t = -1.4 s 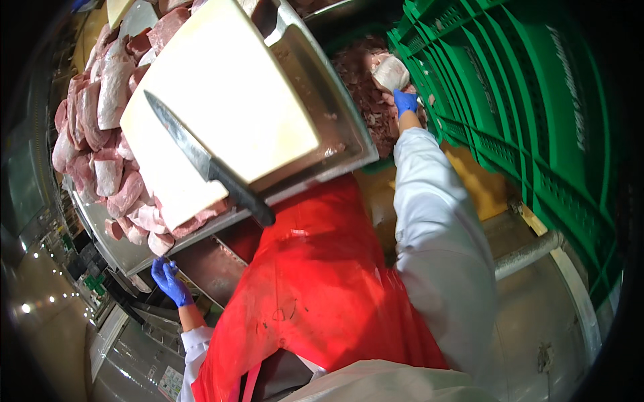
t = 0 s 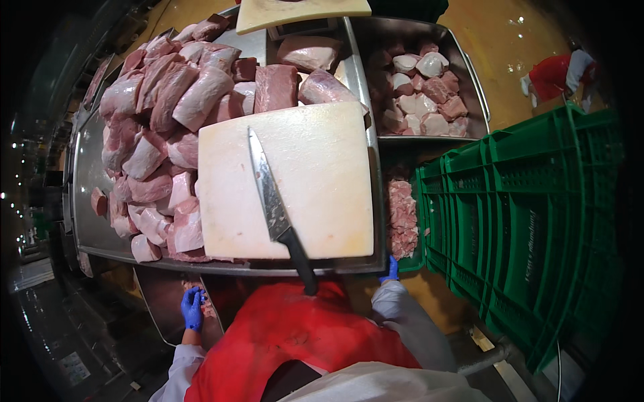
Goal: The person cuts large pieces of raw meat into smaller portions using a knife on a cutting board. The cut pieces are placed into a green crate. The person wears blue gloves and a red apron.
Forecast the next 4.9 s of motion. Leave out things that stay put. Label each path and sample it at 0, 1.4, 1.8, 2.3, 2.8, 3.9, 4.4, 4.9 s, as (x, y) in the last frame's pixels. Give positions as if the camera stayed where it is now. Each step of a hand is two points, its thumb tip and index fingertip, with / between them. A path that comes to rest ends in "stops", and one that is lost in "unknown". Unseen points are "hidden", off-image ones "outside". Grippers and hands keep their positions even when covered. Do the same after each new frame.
black-handled knife: (280, 219) (280, 219) (280, 219) (280, 219) (280, 219) (297, 219) (420, 329) (332, 208)
small fatty meat chunk: hidden hidden (415, 210) (324, 84) hidden hidden hidden hidden
left hand: (198, 291)/(198, 287) (193, 298)/(195, 295) (210, 313)/(211, 311) (226, 319)/(224, 316) (248, 343)/(246, 342) (213, 188)/(200, 161) (213, 180)/(204, 164) (243, 194)/(236, 192)
right hand: (378, 257)/(384, 249) (390, 212)/(384, 207) (425, 222)/(421, 208) (338, 103)/(332, 82) (367, 84)/(361, 68) (300, 245)/(307, 211) (393, 355)/(409, 338) (319, 225)/(322, 216)

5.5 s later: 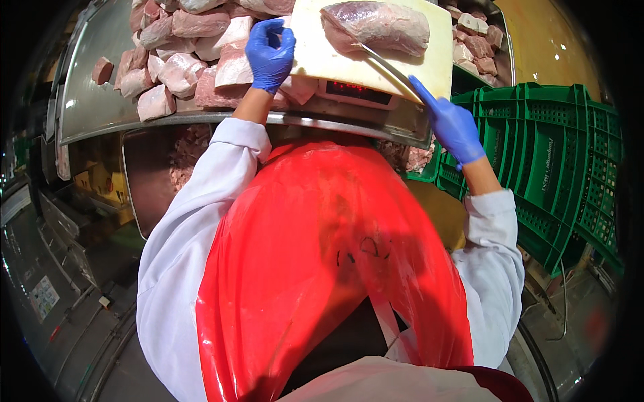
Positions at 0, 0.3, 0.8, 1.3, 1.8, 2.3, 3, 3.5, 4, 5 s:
black-handled knife: (401, 77) (435, 76) (385, 67) (351, 12) (379, 117) (373, 20) (356, 79) (344, 21) (399, 126) (407, 41)
thin meat trimmings: hidden (342, 39) (329, 38) (314, 42) (314, 42) (319, 35) (317, 33) (320, 25) (208, 19) hidden
left hand: (290, 30)/(282, 24) (340, 44)/(337, 33) (313, 47)/(312, 40) (306, 44)/(309, 24) (356, 22)/(336, 13) (335, 23)/(333, 17) (314, 23)/(315, 11) (335, 46)/(338, 30) (208, 22)/(214, 15) (238, 33)/(231, 25)
right hand: (435, 110)/(413, 79) (444, 109)/(447, 77) (414, 97)/(393, 66) (356, 50)/(361, 14) (380, 159)/(392, 121) (372, 12)/(379, 10) (368, 151)/(368, 95) (348, 73)/(356, 36) (390, 161)/(415, 129) (397, 50)/(414, 35)

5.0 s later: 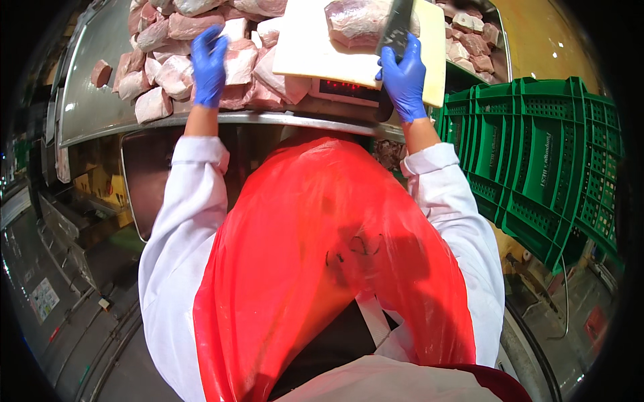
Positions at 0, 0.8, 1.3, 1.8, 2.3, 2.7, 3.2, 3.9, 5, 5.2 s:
black-handled knife: (394, 35) (440, 47) (429, 50) (419, 25) (366, 32) (352, 61) (396, 79) (375, 62) (413, 45) (416, 39)
large pork loin piece: (362, 22) (377, 34) (372, 39) (377, 35) (385, 36) stops
thin meat trimmings: hidden hidden hidden hidden hidden hidden (331, 37) (324, 50) (344, 55) (349, 49)
left hand: (226, 37)/(220, 29) (333, 24)/(315, 8) outside (354, 38)/(350, 34) (300, 34)/(292, 16) (282, 28)/(271, 16) (324, 39)/(317, 40) (295, 49)/(293, 41) (355, 22)/(350, 28) (352, 20)/(346, 26)
right hand: (384, 45)/(402, 29) (429, 50)/(437, 39) (411, 58)/(420, 50) (412, 28)/(415, 23) (367, 60)/(382, 23) (378, 120)/(366, 77) (397, 123)/(406, 86) (378, 106)/(386, 63) (399, 63)/(428, 42) (409, 59)/(431, 32)

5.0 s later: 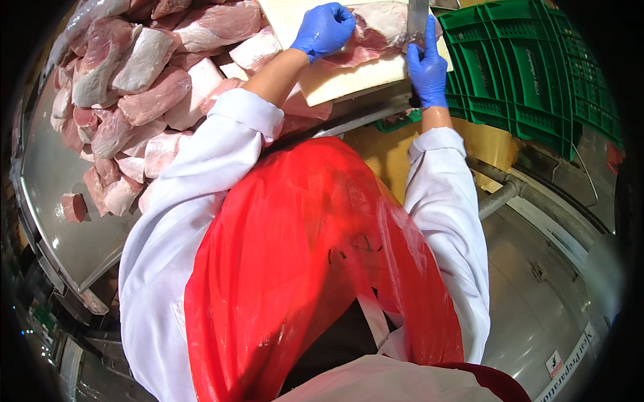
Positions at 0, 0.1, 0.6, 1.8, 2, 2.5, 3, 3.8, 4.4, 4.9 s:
black-handled knife: (417, 25) (417, 18) (371, 74) (371, 48) (381, 57) (388, 32) (391, 70) (405, 61) (387, 26) (374, 30)
thin meat trimmings: (352, 53) (354, 46) (350, 43) (352, 45) (355, 45) (351, 38) (351, 38) (348, 41) (357, 46) (364, 43)
left hand: (349, 16)/(343, 23) (344, 15)/(337, 22) (327, 6)/(323, 9) (354, 16)/(341, 12) (343, 15)/(332, 13) (302, 17)/(284, 14) (295, 34)/(282, 30) (331, 46)/(322, 49) (359, 59)/(342, 29) (355, 55)/(349, 30)
right hand: (410, 46)/(430, 19) (417, 39)/(429, 9) (377, 125)/(384, 79) (378, 83)/(384, 45) (406, 117)/(399, 72) (395, 62)/(399, 28) (424, 111)/(413, 85) (450, 89)/(423, 67) (388, 41)/(393, 3) (409, 83)/(392, 41)

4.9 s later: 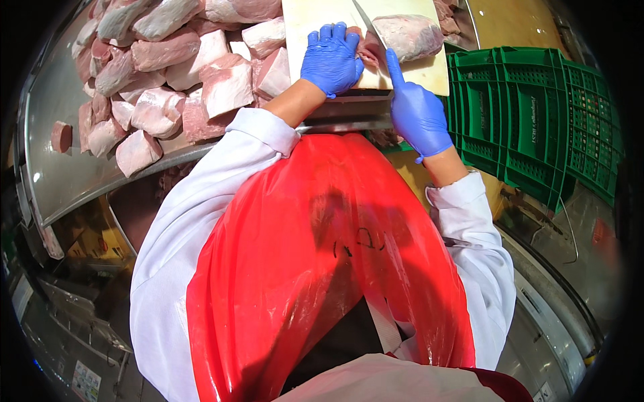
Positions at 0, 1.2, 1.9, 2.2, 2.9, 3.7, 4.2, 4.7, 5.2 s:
black-handled knife: (377, 36) (446, 115) (417, 41) (433, 24) (383, 36) (384, 56) (439, 86) (371, 34) (419, 101)
large pork loin piece: (408, 37) (408, 37) (394, 36) (403, 36) (398, 35) stops
thin meat trimmings: (366, 48) (160, 132) hidden hidden hidden hidden hidden hidden hidden
thin meat trimmings: hidden hidden hidden hidden hidden (364, 43) (351, 44) (349, 46) (357, 41)
left hand: (355, 58)/(356, 35) (161, 133)/(164, 118) outside (356, 23)/(364, 33) outside (271, 2)/outside (347, 44)/(333, 43) (325, 33)/(311, 27) (356, 27)/(344, 24)
right hand: (399, 95)/(392, 51) (448, 142)/(459, 113) (408, 41)/(415, 34) (431, 6)/(429, 2) (394, 55)/(393, 23) (418, 99)/(402, 68) (443, 119)/(451, 88) (380, 90)/(383, 50) (410, 139)/(433, 107)

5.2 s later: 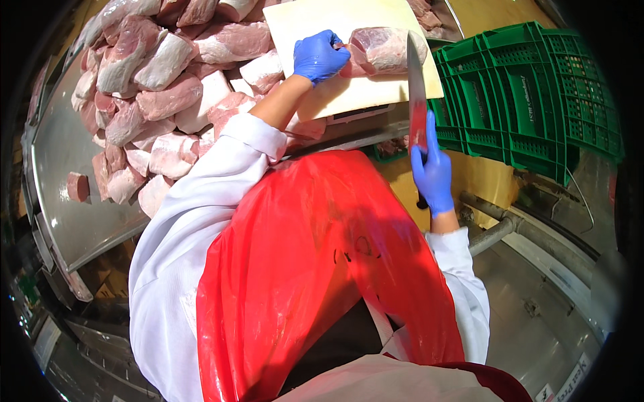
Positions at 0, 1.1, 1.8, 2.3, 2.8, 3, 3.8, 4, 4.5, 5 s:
black-handled knife: (418, 111) (417, 88) (376, 91) (401, 63) (348, 34) (357, 62) (347, 32) (374, 86) (435, 125) (431, 82)
thin meat trimmings: (350, 63) (364, 87) (359, 90) (370, 96) (344, 59) (345, 61) (344, 56) (349, 66) (324, 45) (171, 220)
left hand: (346, 49)/(335, 47) (376, 65)/(357, 60) (344, 68)/(341, 66) (371, 108)/(372, 87) (338, 74)/(341, 64) (337, 74)/(337, 67) (342, 72)/(344, 63) (339, 72)/(340, 61) (324, 43)/(318, 42) (158, 212)/(165, 212)
right hand: (416, 148)/(431, 115) (408, 111)/(434, 77) (409, 152)/(392, 106) (406, 96)/(414, 58) (369, 76)/(359, 38) (390, 113)/(377, 76) (358, 67)/(359, 36) (397, 134)/(387, 96) (437, 158)/(448, 126) (433, 104)/(439, 84)

